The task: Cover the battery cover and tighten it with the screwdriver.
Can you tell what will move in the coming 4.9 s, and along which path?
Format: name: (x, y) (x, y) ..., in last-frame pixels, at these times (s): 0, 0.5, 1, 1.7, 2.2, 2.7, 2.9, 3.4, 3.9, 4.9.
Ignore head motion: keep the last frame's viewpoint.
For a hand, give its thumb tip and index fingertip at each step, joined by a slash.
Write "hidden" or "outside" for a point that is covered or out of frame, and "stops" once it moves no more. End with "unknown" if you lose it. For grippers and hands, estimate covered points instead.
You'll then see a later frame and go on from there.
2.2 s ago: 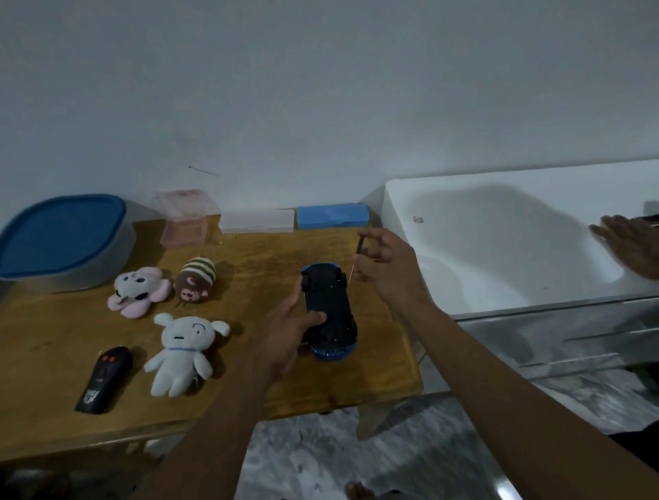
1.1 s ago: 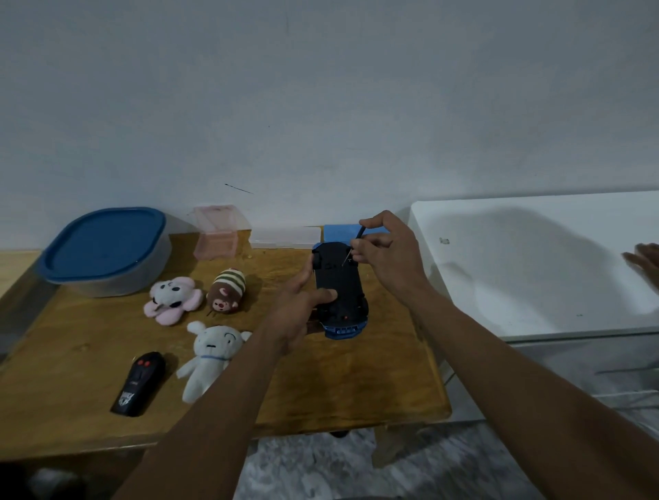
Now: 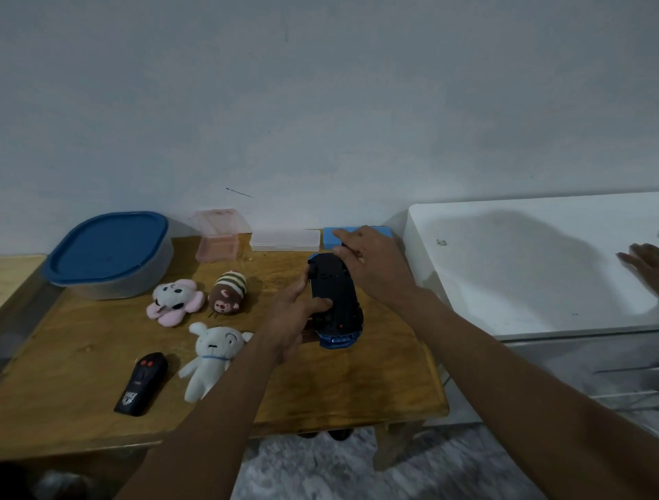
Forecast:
blue toy car: (335, 300) (334, 304) (338, 303) (335, 305) (340, 305) (348, 311) (348, 312) (342, 317) (331, 311) (336, 336)
small black screwdriver: (347, 249) (344, 251) (343, 252) (339, 256) (346, 256) (355, 260) (351, 262) (368, 255) (372, 263) (378, 268)
left hand: (332, 304)/(318, 265) (331, 308)/(321, 266) (334, 308)/(319, 268) (329, 310)/(315, 271) (333, 309)/(320, 270) (342, 317)/(328, 276) (342, 317)/(328, 276) (337, 326)/(321, 303) (319, 310)/(336, 308) (361, 335)/(329, 292)
right hand: (340, 242)/(334, 225) (341, 248)/(334, 231) (340, 248)/(333, 227) (330, 252)/(326, 230) (340, 251)/(334, 227) (347, 257)/(345, 233) (344, 260)/(339, 239) (363, 248)/(368, 227) (367, 252)/(373, 231) (374, 260)/(376, 241)

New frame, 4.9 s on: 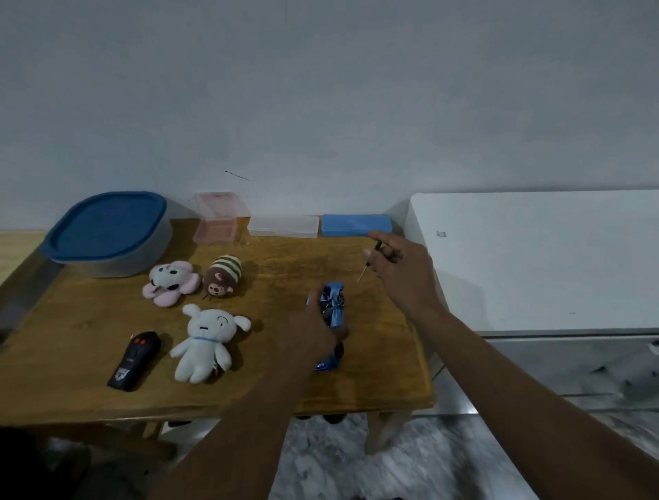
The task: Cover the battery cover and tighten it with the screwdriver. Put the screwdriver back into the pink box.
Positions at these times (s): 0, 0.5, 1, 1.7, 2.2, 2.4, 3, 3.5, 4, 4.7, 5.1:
blue toy car: (331, 325) (320, 340) (324, 345) (343, 342) (343, 342) (343, 342) hidden hidden hidden hidden hidden
small black screwdriver: (371, 259) (404, 278) (421, 274) (272, 219) (192, 184) (185, 192) (186, 210) stops
left hand: (351, 325)/(322, 281) (349, 344)/(323, 302) (353, 332)/(316, 300) (230, 249)/(222, 227) (191, 221)/(188, 208) (195, 230)/(192, 210) (204, 257)/(200, 242) (200, 239)/(199, 233) (193, 231)/(196, 237) (195, 222)/(199, 229) (193, 232)/(198, 236)
right hand: (367, 250)/(370, 231) (391, 269)/(392, 252) (404, 272)/(404, 252) (275, 229)/(276, 224) (217, 201)/(209, 197) (214, 207)/(207, 206) (203, 224)/(201, 229) (215, 215)/(212, 215) (224, 207)/(230, 195) (223, 224)/(225, 217) (225, 226)/(225, 221)

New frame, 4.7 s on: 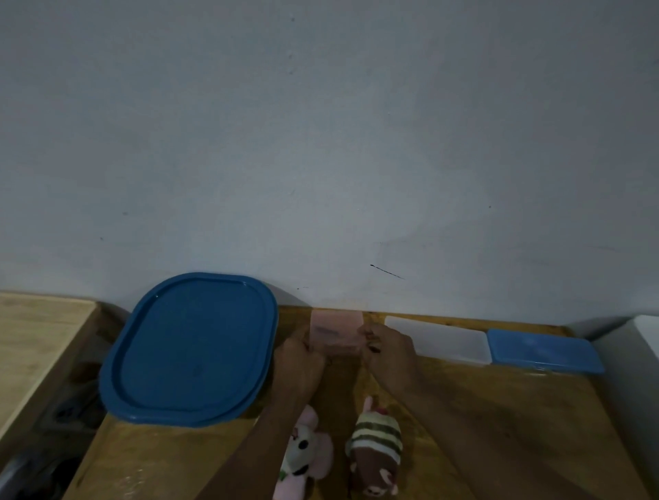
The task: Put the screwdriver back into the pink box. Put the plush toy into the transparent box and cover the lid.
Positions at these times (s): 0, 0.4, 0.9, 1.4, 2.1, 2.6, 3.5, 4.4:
blue container lid: (189, 348) (189, 348) (189, 348) (189, 348) (189, 348) (206, 349) (224, 339) outside
left hand: (317, 335)/(323, 345) (310, 345)/(320, 354) (309, 348)/(318, 357) (313, 339)/(319, 352) (236, 408)/(208, 355) (152, 364)/(132, 326) (178, 339)/(145, 303) outside
right hand: (359, 341)/(358, 326) (360, 344)/(357, 331) (357, 346)/(356, 337) (362, 345)/(357, 332) (315, 391)/(333, 345) (244, 360)/(268, 344) (251, 333)/(257, 344) outside

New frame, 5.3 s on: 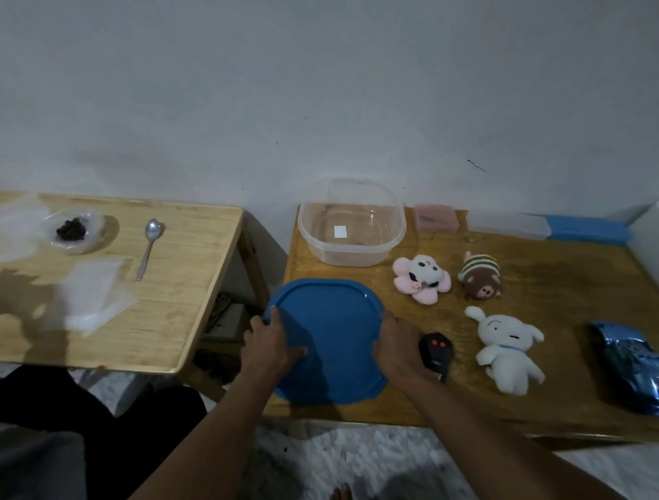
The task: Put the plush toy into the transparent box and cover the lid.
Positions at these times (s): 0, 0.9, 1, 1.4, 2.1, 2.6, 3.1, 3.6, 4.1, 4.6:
blue container lid: (327, 340) (294, 339) stops
pink flower plush: (421, 278) (421, 278) (421, 278) (427, 275) (420, 280) (430, 263) (388, 188) (333, 200) (335, 214) (340, 218)
brown striped plush: (480, 276) (480, 276) (480, 276) (483, 272) (468, 271) (482, 259) (442, 186) (374, 206) (365, 215) (369, 217)
left hand: (307, 347)/(274, 304) (468, 269)/(466, 235) (474, 272)/(472, 238) (470, 281)/(465, 250) (449, 284)/(441, 259) (458, 266)/(439, 238) (405, 195)/(390, 171) (351, 207)/(339, 184) (343, 215)/(336, 201) (346, 195)/(339, 175)
right hand: (383, 336)/(380, 322) (490, 260)/(489, 243) (495, 267)/(494, 243) (491, 273)/(490, 249) (464, 277)/(465, 252) (479, 263)/(482, 236) (436, 198)/(437, 166) (370, 211)/(372, 181) (356, 220)/(363, 191) (371, 196)/(374, 177)

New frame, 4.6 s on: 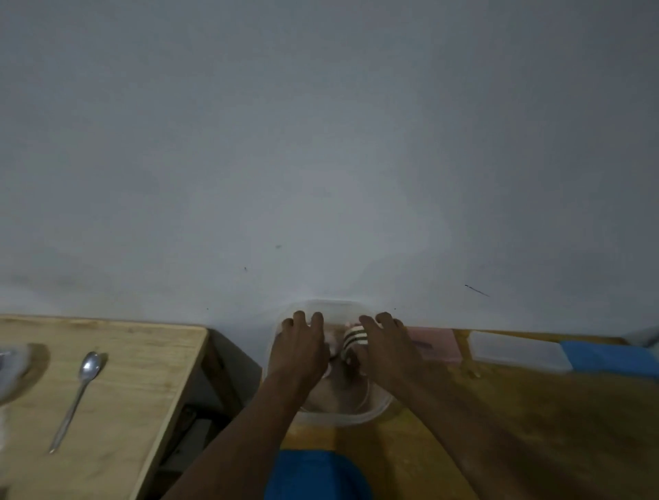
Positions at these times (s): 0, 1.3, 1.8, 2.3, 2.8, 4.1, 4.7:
blue container lid: (314, 478) (314, 478) (314, 478) (314, 478) (314, 478) (314, 478) outside
white dog plush: hidden outside outside (505, 462) (359, 362) (340, 387) (348, 394)
black remote control: hidden outside outside (405, 433) (310, 351) (315, 391) (308, 385)
left hand: (327, 340)/(318, 312) outside outside (442, 499)/(430, 438) (318, 378)/(311, 342) (307, 386)/(305, 353) outside
right hand: (358, 342)/(361, 314) outside outside (493, 492)/(481, 425) (349, 377)/(342, 329) (340, 392)/(340, 350) outside

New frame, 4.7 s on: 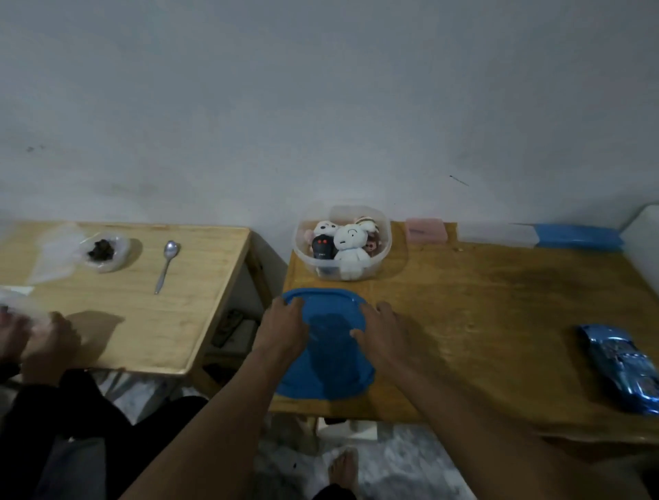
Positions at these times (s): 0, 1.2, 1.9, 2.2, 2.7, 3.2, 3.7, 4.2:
blue container lid: (325, 343) (328, 317) (339, 240) (339, 238) (340, 240) stops
left hand: (306, 321)/(301, 301) (286, 344)/(267, 296) (304, 256)/(287, 225) (308, 246)/(294, 223) (310, 247)/(297, 227) stops
right hand: (350, 327)/(358, 304) (365, 330)/(378, 306) (352, 254)/(379, 231) (354, 243)/(378, 225) (355, 242)/(375, 227) (357, 243)/(377, 231) (363, 244)/(378, 235) (362, 244)/(379, 235)

